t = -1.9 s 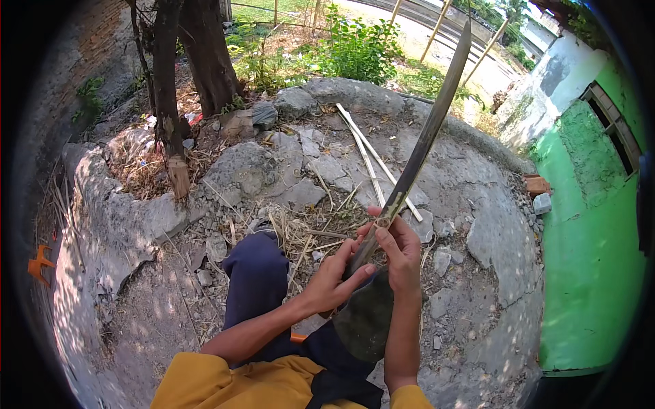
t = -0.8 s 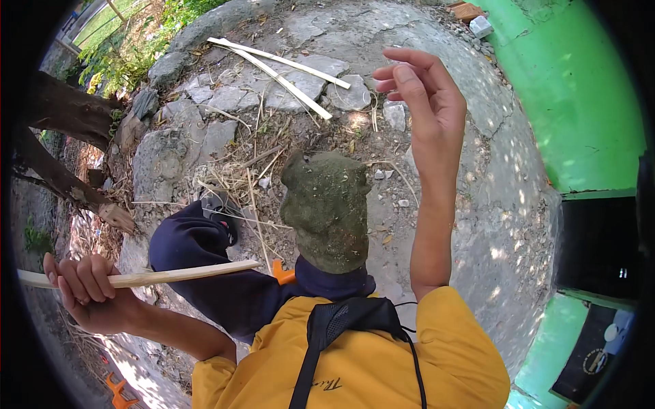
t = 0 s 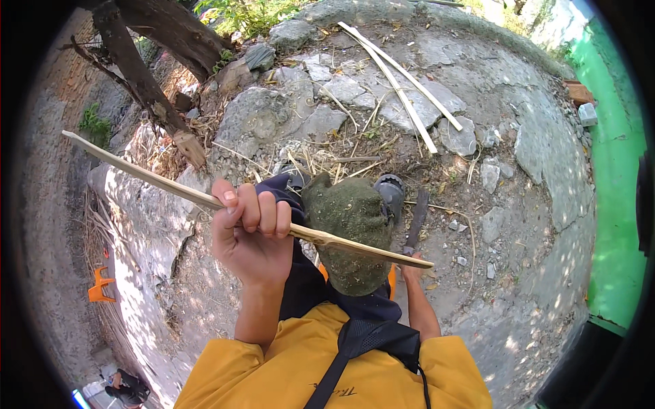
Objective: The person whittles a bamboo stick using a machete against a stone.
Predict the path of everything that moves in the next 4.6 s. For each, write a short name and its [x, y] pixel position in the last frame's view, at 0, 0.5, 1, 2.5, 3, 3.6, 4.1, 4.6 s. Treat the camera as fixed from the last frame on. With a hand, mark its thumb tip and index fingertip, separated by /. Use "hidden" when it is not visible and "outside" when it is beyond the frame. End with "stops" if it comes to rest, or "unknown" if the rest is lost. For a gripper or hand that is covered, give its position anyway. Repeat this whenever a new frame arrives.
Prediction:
flat bamboo strip with pointed tip: [246, 216] [235, 238] [278, 264] [303, 203] [315, 201] [320, 199] [321, 199] [325, 201]
rusty machete with wooden handle: [418, 222] [425, 228] [469, 212] [403, 226] [407, 229] [415, 230] [407, 208] [415, 225]
left hand: [230, 200]/[228, 200] [243, 230]/[243, 240] [259, 248]/[272, 237] [345, 214]/[321, 213] [352, 219]/[304, 208] [354, 214]/[306, 203] [358, 214]/[307, 203] [361, 217]/[312, 204]
right hand: [400, 255]/[413, 253] [416, 253]/[424, 252] [449, 279]/[448, 275] [406, 311]/[409, 295] [410, 317]/[414, 297] [418, 310]/[410, 293] [414, 282]/[401, 268] [419, 312]/[416, 293]

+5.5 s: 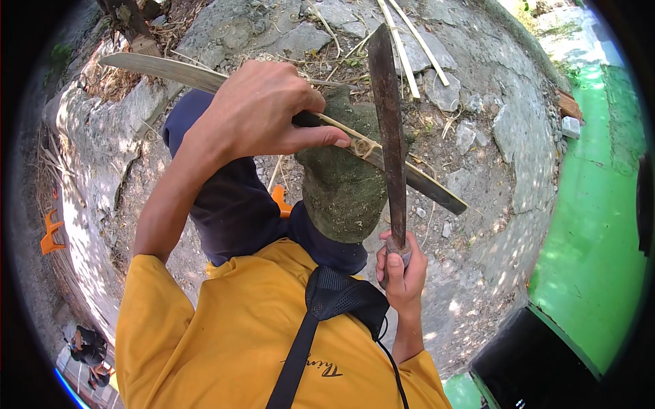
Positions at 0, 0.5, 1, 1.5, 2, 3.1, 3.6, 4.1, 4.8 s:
rusty machete with wooden handle: [393, 153] [386, 129] [391, 153] [392, 128] [404, 143] [399, 138] [398, 131] [409, 160] [403, 163]
right hand: [387, 248]/[383, 233] [387, 221]/[382, 210] [382, 248]/[379, 233] [388, 215]/[379, 204] [399, 240]/[385, 222] [396, 229]/[375, 218] [416, 199]/[372, 200] [423, 234]/[383, 231] [418, 239]/[379, 237]

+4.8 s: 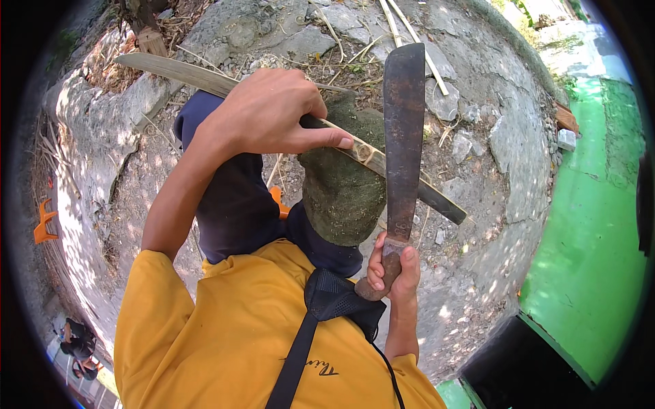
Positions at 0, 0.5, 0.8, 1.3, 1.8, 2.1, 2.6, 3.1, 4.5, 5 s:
flat bamboo strip with pointed tip: [304, 121] [306, 124] [305, 124] [301, 136] [299, 138] [296, 139] [296, 138] [298, 137] stops
rusty machete with wooden handle: [402, 169] [403, 155] [404, 151] [374, 162] [367, 164] [367, 143] [383, 139] [386, 150] [398, 173] [399, 164]
left hand: [347, 143]/[290, 121] [349, 146]/[297, 122] [347, 145]/[293, 122] [345, 153]/[293, 140] [339, 152]/[293, 138] [333, 153]/[294, 138] [339, 153]/[290, 137] [340, 153]/[295, 138] [341, 148]/[292, 135] [344, 147]/[294, 132]
right hand: [414, 243]/[376, 240] [413, 227]/[371, 222] [384, 248]/[389, 233] [376, 250]/[396, 230] [370, 246]/[390, 227] [369, 238]/[386, 220] [378, 232]/[377, 224] [384, 246]/[384, 243] [401, 255]/[378, 251] [403, 241]/[375, 240]

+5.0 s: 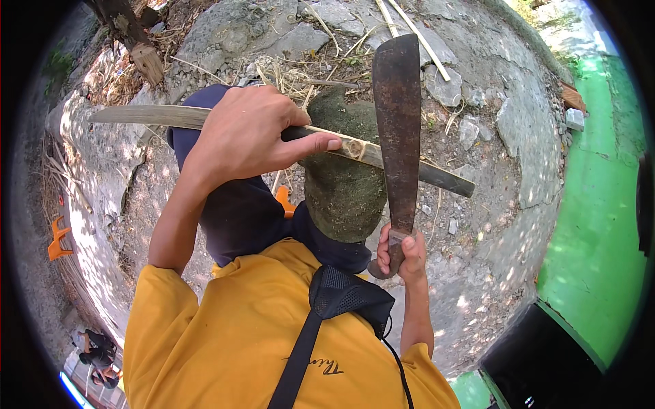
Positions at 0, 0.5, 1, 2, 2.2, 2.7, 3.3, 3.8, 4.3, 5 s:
rusty machete with wooden handle: [400, 155] [413, 131] [368, 160] [372, 120] [386, 126] [387, 146] [388, 142] [386, 129] [384, 123] [405, 148]
left hand: [336, 143]/[287, 132] [336, 146]/[292, 135] [332, 144]/[290, 134] [331, 148]/[289, 131] [332, 147]/[286, 134] [332, 148]/[287, 133] [328, 146]/[278, 135] [328, 148]/[277, 136] [329, 146]/[273, 136] [335, 148]/[284, 136]
right hand: [408, 234]/[381, 235] [398, 226]/[389, 218] [379, 244]/[400, 224] [375, 214]/[379, 205] [386, 225]/[383, 219] [398, 240]/[389, 235] [399, 226]/[383, 228] [401, 205]/[378, 213] [402, 183]/[372, 199] [414, 231]/[390, 230]

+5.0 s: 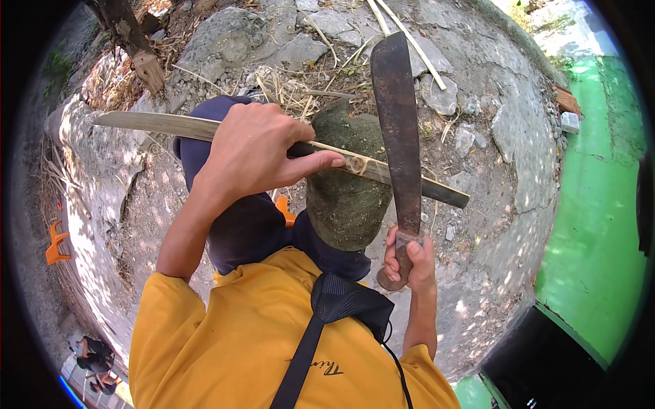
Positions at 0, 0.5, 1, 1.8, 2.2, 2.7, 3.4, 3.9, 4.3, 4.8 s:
rusty machete with wooden handle: [402, 158] [395, 163] [394, 162] [389, 146] [388, 138] [387, 139] [381, 135] [399, 139] [373, 156] [365, 172]
right hand: [412, 238]/[389, 237] [406, 248]/[388, 247] [402, 243]/[384, 246] [396, 221]/[375, 227] [396, 211]/[372, 218] [397, 199]/[369, 211] [397, 184]/[368, 203] [392, 226]/[384, 224] [380, 248]/[392, 234] [380, 256]/[400, 236]

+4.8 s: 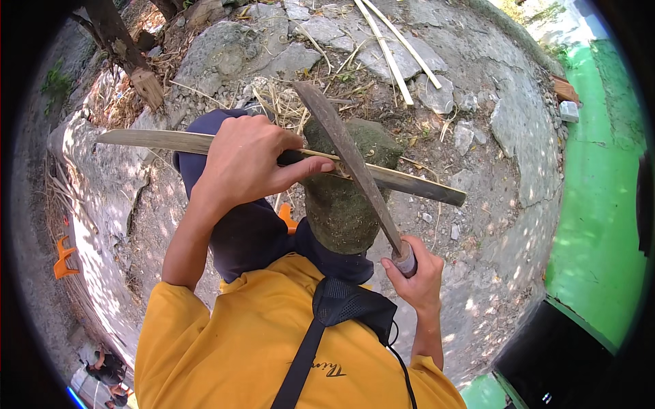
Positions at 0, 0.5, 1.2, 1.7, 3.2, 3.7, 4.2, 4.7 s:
rusty machete with wooden handle: [361, 176] [358, 179] [345, 152] [375, 148] [366, 162] [362, 155] [373, 162] [368, 143]
right hand: [381, 258]/[399, 237] [380, 258]/[397, 240] [364, 230]/[385, 212] [386, 234]/[378, 226] [376, 251]/[388, 232] [374, 236]/[382, 223] [376, 246]/[377, 238] [377, 223]/[378, 223]

